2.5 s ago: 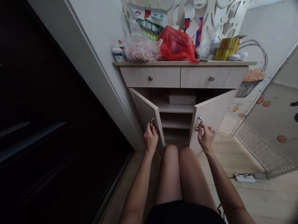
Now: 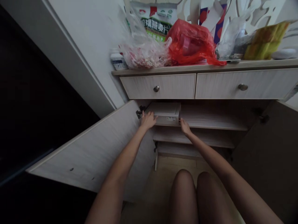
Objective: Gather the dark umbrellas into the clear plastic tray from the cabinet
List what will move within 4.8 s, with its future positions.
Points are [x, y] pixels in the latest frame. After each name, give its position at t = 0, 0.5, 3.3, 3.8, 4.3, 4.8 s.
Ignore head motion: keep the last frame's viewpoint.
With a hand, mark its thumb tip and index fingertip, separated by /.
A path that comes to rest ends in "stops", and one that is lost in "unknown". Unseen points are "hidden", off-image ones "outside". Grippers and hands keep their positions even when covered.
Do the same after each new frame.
left light wood cabinet door: [107, 152] [107, 152] [107, 152] [107, 152] [119, 162] [159, 141]
right light wood cabinet door: [272, 162] [272, 162] [272, 162] [272, 162] [263, 159] [252, 155]
clear plastic tray: hidden [185, 116] [199, 114] stops
left hand: [158, 117]/[156, 113] [163, 117]/[162, 113] [164, 115]/[162, 112] unknown

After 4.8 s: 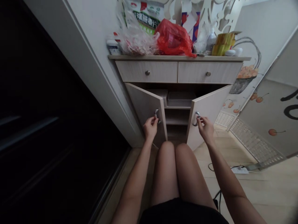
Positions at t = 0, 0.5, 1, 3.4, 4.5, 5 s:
left light wood cabinet door: [148, 113] [153, 111] [152, 109] [153, 108] [152, 108] [151, 111]
right light wood cabinet door: [207, 115] [200, 112] [201, 109] [200, 109] [200, 109] [200, 113]
left hand: [156, 119]/[156, 118] [171, 107]/[171, 107] [173, 103]/[172, 104] unknown
right hand: [198, 118]/[196, 118] [181, 104]/[182, 106] [179, 100]/[180, 102] [179, 120]/[187, 126] [178, 98]/[181, 100] [182, 106]/[181, 108]

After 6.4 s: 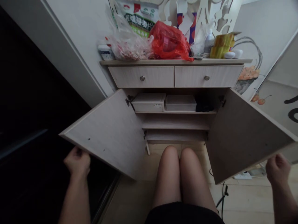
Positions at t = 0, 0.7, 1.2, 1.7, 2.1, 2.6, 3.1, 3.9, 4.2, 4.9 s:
left light wood cabinet door: [111, 134] [103, 132] stops
clear plastic tray: [181, 103] [181, 103] [181, 103] [180, 104] [181, 124] [179, 139] [179, 140] [181, 140] stops
navy folded umbrella: hidden hidden hidden hidden hidden hidden hidden [199, 104] [192, 109] [181, 134]
left hand: [88, 146]/[86, 146] [52, 159]/[54, 154] [172, 106]/[174, 106] [171, 106]/[173, 109] [166, 133]/[170, 132] [165, 150]/[169, 150] unknown

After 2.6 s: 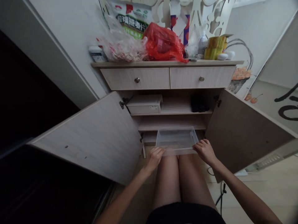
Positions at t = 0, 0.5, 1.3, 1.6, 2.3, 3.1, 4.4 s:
navy folded umbrella: hidden hidden [195, 105] [188, 110] [178, 136] stops
dark plaid folded umbrella: hidden hidden hidden hidden [198, 104] [197, 104] [179, 137]
right hand: [194, 147]/[194, 149] [192, 144]/[192, 144] [195, 109]/[197, 107] [196, 114]/[196, 111] [192, 138]/[188, 134] [197, 109]/[200, 106] [194, 138]/[193, 136]

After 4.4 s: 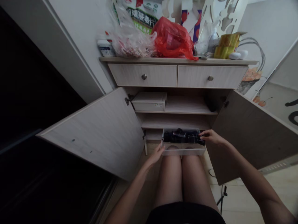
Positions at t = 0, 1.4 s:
right hand: [199, 139]/[198, 137] [209, 110]/[210, 107]

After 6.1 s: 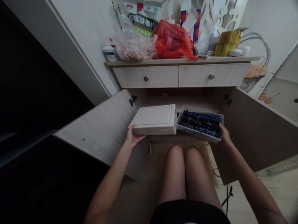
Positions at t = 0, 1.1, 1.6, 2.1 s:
white plastic drawer housing: [154, 119] [177, 123] [181, 111] [181, 105]
left hand: [135, 126]/[137, 125] [157, 125]/[157, 126] [164, 113]/[164, 115] [167, 105]/[166, 108]

